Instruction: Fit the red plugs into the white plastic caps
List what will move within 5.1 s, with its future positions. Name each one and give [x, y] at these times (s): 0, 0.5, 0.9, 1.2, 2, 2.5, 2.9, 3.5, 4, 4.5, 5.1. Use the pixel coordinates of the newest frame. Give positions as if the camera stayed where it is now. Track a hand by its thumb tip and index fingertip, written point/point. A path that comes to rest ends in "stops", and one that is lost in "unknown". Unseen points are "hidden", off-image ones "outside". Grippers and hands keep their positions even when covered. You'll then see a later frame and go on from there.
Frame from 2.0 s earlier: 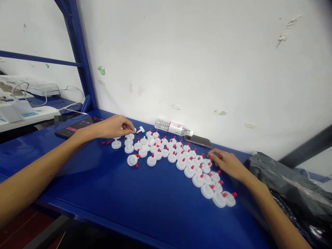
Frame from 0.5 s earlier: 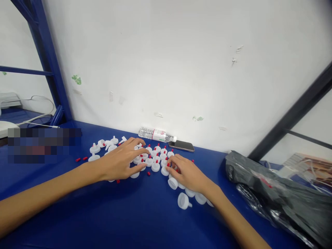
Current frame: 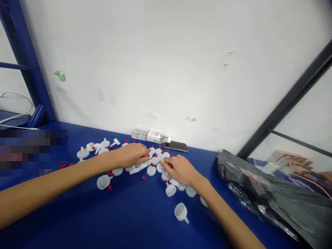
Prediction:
white plastic spout cap: [104, 182] [101, 184] [110, 198] stops
white plastic spout cap: [134, 171] [135, 178] stops
left hand: [150, 160]/[142, 160] [156, 153]/[141, 156] [153, 157]/[145, 155] [153, 158]/[145, 156] [155, 170]/[153, 168] [154, 167]/[154, 168] [164, 163]/[160, 158] [160, 154]/[160, 157] [157, 160]/[153, 159] [158, 149]/[158, 152] [153, 144]/[154, 144]
right hand: [161, 162]/[172, 171] [164, 157]/[169, 163] [168, 159]/[174, 165] [167, 161]/[172, 166] [166, 158]/[173, 164] [167, 159]/[173, 164] [163, 153]/[169, 163] [169, 154]/[171, 163] [157, 157]/[155, 157] [162, 153]/[161, 153] [168, 158]/[169, 160]

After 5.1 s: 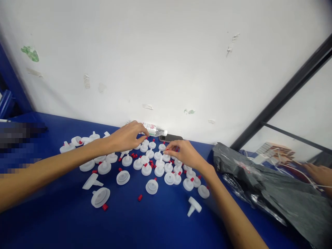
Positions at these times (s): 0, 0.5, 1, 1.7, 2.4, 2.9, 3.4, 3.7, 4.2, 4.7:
left hand: [147, 137]/[149, 138] [140, 142]/[139, 143] [154, 144]/[155, 139] [157, 136]/[153, 137] [161, 143]/[156, 141] [155, 142]/[159, 144] [175, 152]/[176, 149] [181, 157]/[177, 153] [184, 157]/[183, 152] [185, 162]/[183, 162]
right hand: [165, 152]/[165, 154] [168, 145]/[163, 141] [163, 150]/[165, 150] [166, 143]/[167, 144] [167, 144]/[166, 144] [177, 153]/[180, 152] [178, 153]/[176, 149] [180, 148]/[179, 148] [191, 167]/[189, 162] [190, 159]/[192, 156]

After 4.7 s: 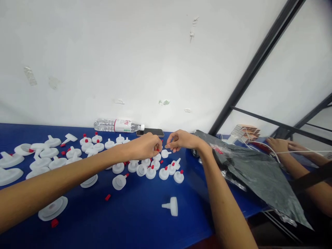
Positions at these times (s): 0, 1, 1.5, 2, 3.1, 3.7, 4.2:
white plastic spout cap: [178, 177] [178, 177] [170, 175] [170, 176] [172, 185] stops
left hand: [160, 154]/[159, 154] [153, 163]/[154, 168] [152, 165]/[154, 169] [148, 166]/[150, 169] [164, 167]/[158, 164] [161, 167]/[161, 168] [166, 161]/[158, 166]
right hand: [165, 149]/[168, 147] [163, 165]/[163, 167] [159, 165]/[167, 164] [159, 165]/[171, 167] [163, 159]/[170, 161] [163, 161]/[167, 159] [168, 156]/[168, 158]

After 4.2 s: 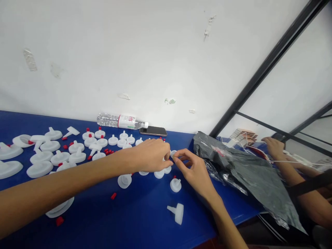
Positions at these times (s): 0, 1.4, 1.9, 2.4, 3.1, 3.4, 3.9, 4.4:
white plastic spout cap: [178, 213] [178, 213] [171, 203] [164, 194] [159, 194] stops
left hand: [171, 162]/[164, 166] [89, 142]/[82, 133] [98, 136]/[95, 135] [100, 135]/[98, 133] [101, 126]/[99, 124] [98, 134]/[92, 133] [97, 140]/[95, 139] [98, 139]/[95, 137]
right hand: [174, 157]/[174, 158] [187, 171]/[185, 169] [155, 187]/[152, 165] [169, 185]/[166, 167] [172, 183]/[168, 167] [173, 183]/[168, 168] [173, 183]/[168, 170] [172, 184]/[168, 171]

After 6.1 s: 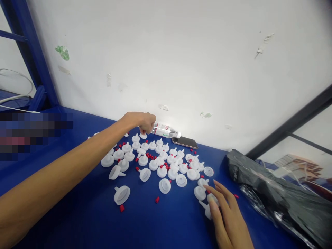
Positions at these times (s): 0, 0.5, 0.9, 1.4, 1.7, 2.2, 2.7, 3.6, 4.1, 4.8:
left hand: [151, 137]/[149, 134] [155, 136]/[152, 133] [153, 146]/[149, 143] [152, 148]/[149, 145] [152, 147]/[149, 144] [158, 141]/[153, 141] [158, 133]/[157, 135] [146, 109]/[145, 110] [123, 106]/[120, 109] [104, 118]/[113, 108]
right hand: [211, 202]/[203, 187] [211, 203]/[204, 189] [211, 202]/[203, 188] [210, 202]/[203, 188] [211, 204]/[203, 189] [210, 203]/[204, 186] [208, 204]/[202, 185] [220, 199]/[214, 178] [226, 199]/[220, 181] [237, 197]/[227, 180]

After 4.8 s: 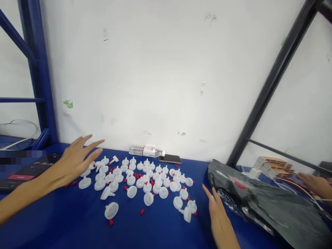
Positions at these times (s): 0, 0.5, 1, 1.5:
left hand: [100, 149]/[107, 140] [108, 175]/[114, 163] unknown
right hand: [206, 199]/[203, 187] [177, 182]/[177, 173] [191, 149]/[186, 151] [190, 157]/[191, 157]

